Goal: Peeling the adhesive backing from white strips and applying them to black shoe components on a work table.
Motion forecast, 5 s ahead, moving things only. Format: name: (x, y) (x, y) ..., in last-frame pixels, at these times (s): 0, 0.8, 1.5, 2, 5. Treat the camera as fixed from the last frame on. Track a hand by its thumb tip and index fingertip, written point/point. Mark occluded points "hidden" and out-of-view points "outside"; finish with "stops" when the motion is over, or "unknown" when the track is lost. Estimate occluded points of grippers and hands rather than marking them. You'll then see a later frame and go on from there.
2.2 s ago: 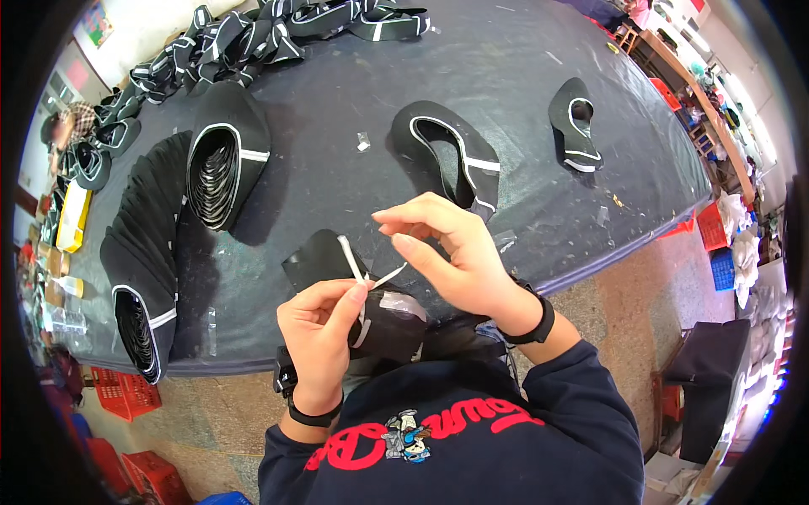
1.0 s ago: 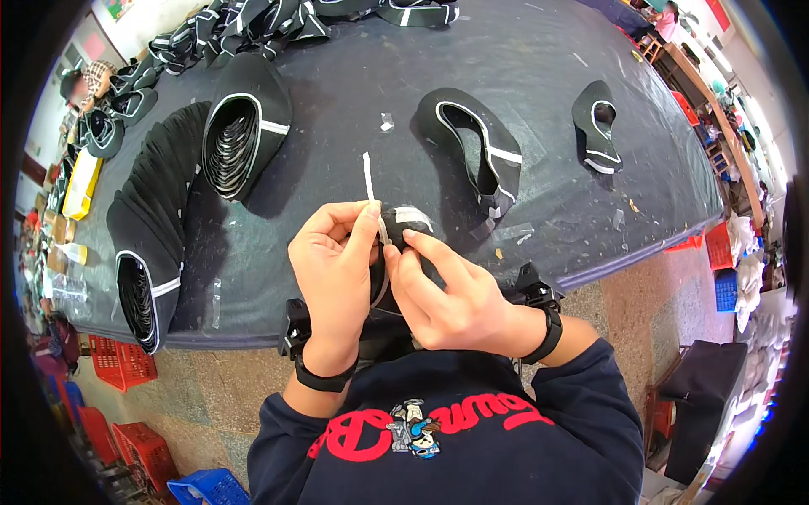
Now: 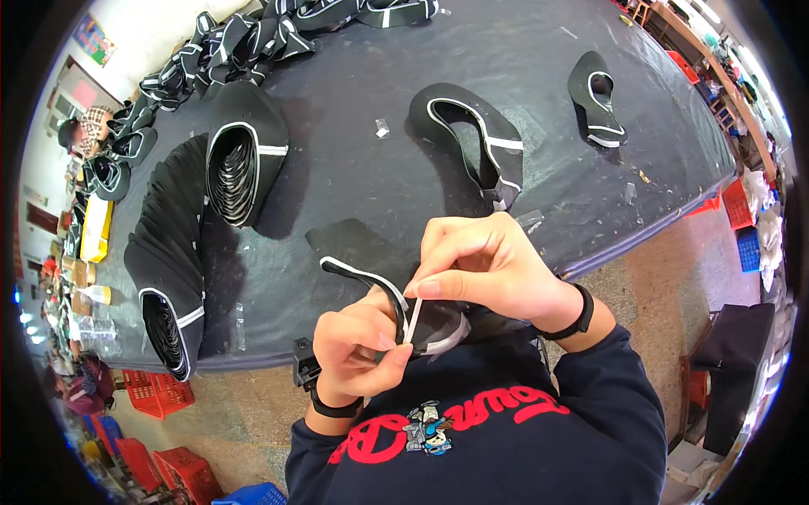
black shoe upper with white trim: (394, 288) (402, 321) (410, 293) (236, 109) (246, 142)
black shoe upper with white trim: (471, 138) (471, 138) (471, 138) (471, 138) (478, 196)
left hand: (411, 342)/(377, 336) (383, 362)/(348, 330) (367, 341)/(363, 288) (213, 230)/(203, 219) (371, 353)/(334, 255)
right hand: (422, 299)/(415, 288) (413, 313)/(388, 304) (425, 344)/(383, 340) (417, 303)/(388, 282) (472, 288)/(441, 250)

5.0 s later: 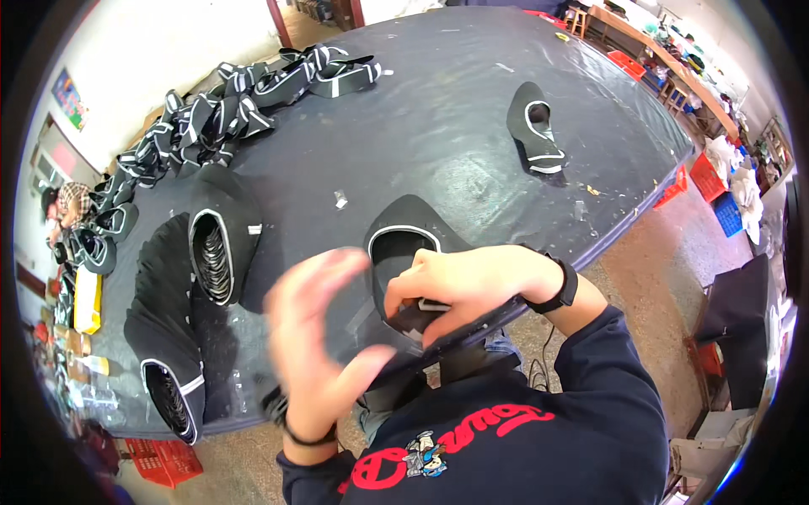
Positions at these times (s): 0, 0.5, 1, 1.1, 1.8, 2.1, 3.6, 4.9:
black shoe upper with white trim: (415, 259) (355, 261) (359, 264) (361, 265) (337, 262) (332, 261) (333, 306) (351, 320)
left hand: (332, 402)/(295, 331) (330, 275)/(359, 261) (393, 319)/(392, 291) (399, 322)/(397, 295) (339, 265)/(372, 252) (324, 259)/(356, 253) (353, 312)/(326, 272) (361, 313)/(367, 293)
right hand: (427, 337)/(394, 310) (418, 348)/(392, 345) (426, 289)/(407, 267) (430, 293)/(409, 273) (417, 302)/(416, 295) (393, 329)/(391, 324) (388, 299)/(371, 284) (408, 296)/(399, 288)

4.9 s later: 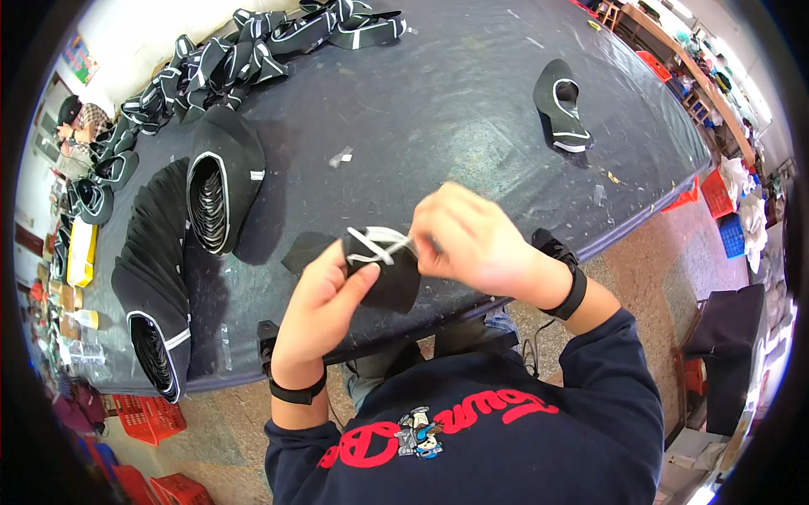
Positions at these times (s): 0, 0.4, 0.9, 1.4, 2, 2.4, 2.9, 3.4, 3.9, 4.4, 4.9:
left hand: (374, 262)/(384, 242) (391, 279)/(383, 278) (403, 283)/(402, 285) (370, 262)/(358, 243) (376, 265)/(376, 248) (367, 263)/(367, 252) (345, 225)/(339, 220) (347, 229)/(330, 226) (342, 230)/(331, 232) (392, 265)/(367, 251) (383, 334)/(357, 322)
right hand: (427, 250)/(421, 239) (433, 255)/(435, 243) (421, 231)/(424, 222) (406, 269)/(423, 258) (404, 272)/(410, 279) (405, 250)/(393, 227) (389, 274)/(378, 249) (393, 268)/(385, 252) (408, 279)/(397, 264) (387, 243)/(389, 239) (394, 277)/(396, 275)

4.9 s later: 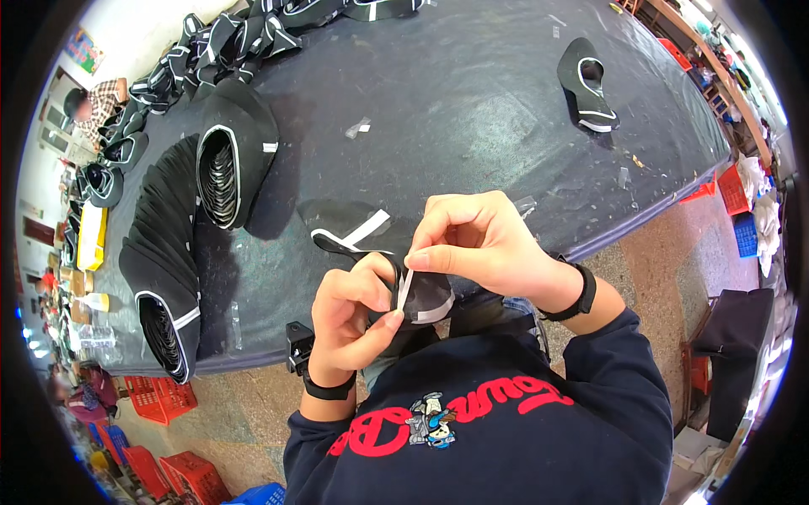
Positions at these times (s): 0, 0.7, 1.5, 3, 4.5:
black shoe upper with white trim: (382, 255) (389, 258) (439, 273) (235, 160) (234, 146)
black shoe upper with white trim: (587, 85) (587, 85) (587, 85) (587, 85) (273, 177)
left hand: (402, 316)/(376, 304) (404, 332)/(385, 321) (370, 262)/(383, 298) (249, 228)/(195, 217) (233, 207)/(252, 174)
right hand: (416, 255)/(419, 253) (420, 283)/(424, 279) (391, 328)/(428, 317) (448, 257)/(434, 234) (361, 312)/(348, 281)

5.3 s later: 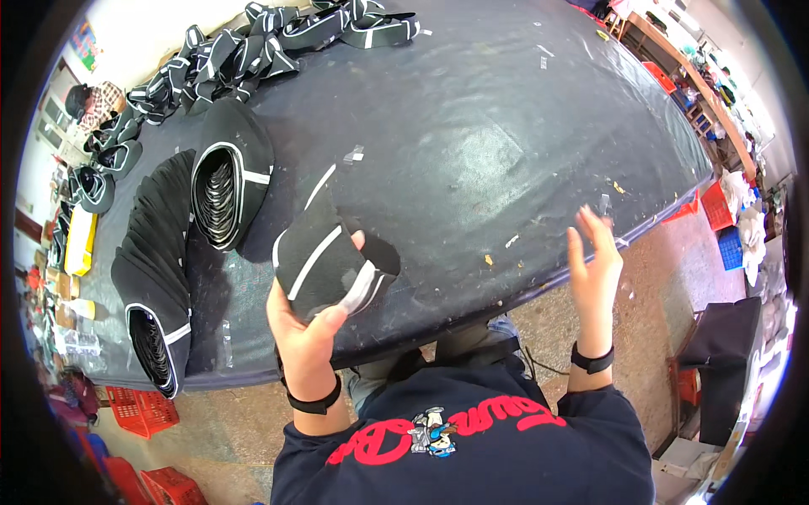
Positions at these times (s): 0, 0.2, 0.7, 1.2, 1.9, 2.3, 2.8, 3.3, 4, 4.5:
black shoe upper with white trim: (326, 259) (349, 246) (357, 251) (352, 241) (347, 230) (361, 224) (356, 232) (358, 232) (362, 227) (357, 233)
left hand: (341, 313)/(314, 236) (374, 319)/(361, 245) (376, 321)/(376, 280) (384, 269)/(380, 274) (327, 230)/(351, 229) (325, 233)/(361, 221) (311, 239)/(340, 221) (316, 243)/(341, 232) (352, 223)/(364, 259) (337, 221)/(372, 248)
right hand: (571, 236)/(584, 218) (484, 271)/(475, 243) (437, 278)/(413, 259) (415, 285)/(419, 276) (405, 307)/(402, 307) (399, 272)/(405, 237) (528, 165)/(403, 160) (514, 190)/(416, 162) (423, 266)/(421, 261) (412, 273)/(411, 282)

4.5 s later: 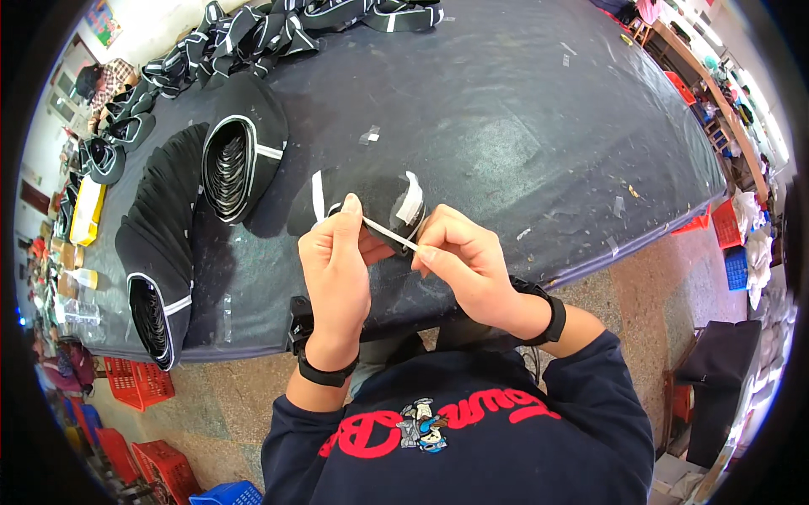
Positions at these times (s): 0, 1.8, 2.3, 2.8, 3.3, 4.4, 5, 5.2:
black shoe upper with white trim: (369, 212) (374, 233) (375, 235) (385, 236) (379, 253) (376, 248) (368, 254) (379, 261)
left hand: (350, 195)/(384, 226) (396, 262)/(330, 175) (390, 253)/(355, 187) (380, 244)/(384, 203) (403, 266)/(411, 235) (377, 245)/(379, 220) (399, 260)/(398, 233) (392, 257)/(389, 234)
right hand: (423, 254)/(421, 264) (430, 229)/(419, 209) (445, 254)/(432, 236) (415, 316)/(422, 308) (452, 189)/(452, 188) (408, 276)/(420, 255) (407, 276)/(415, 271) (423, 227)/(421, 235)

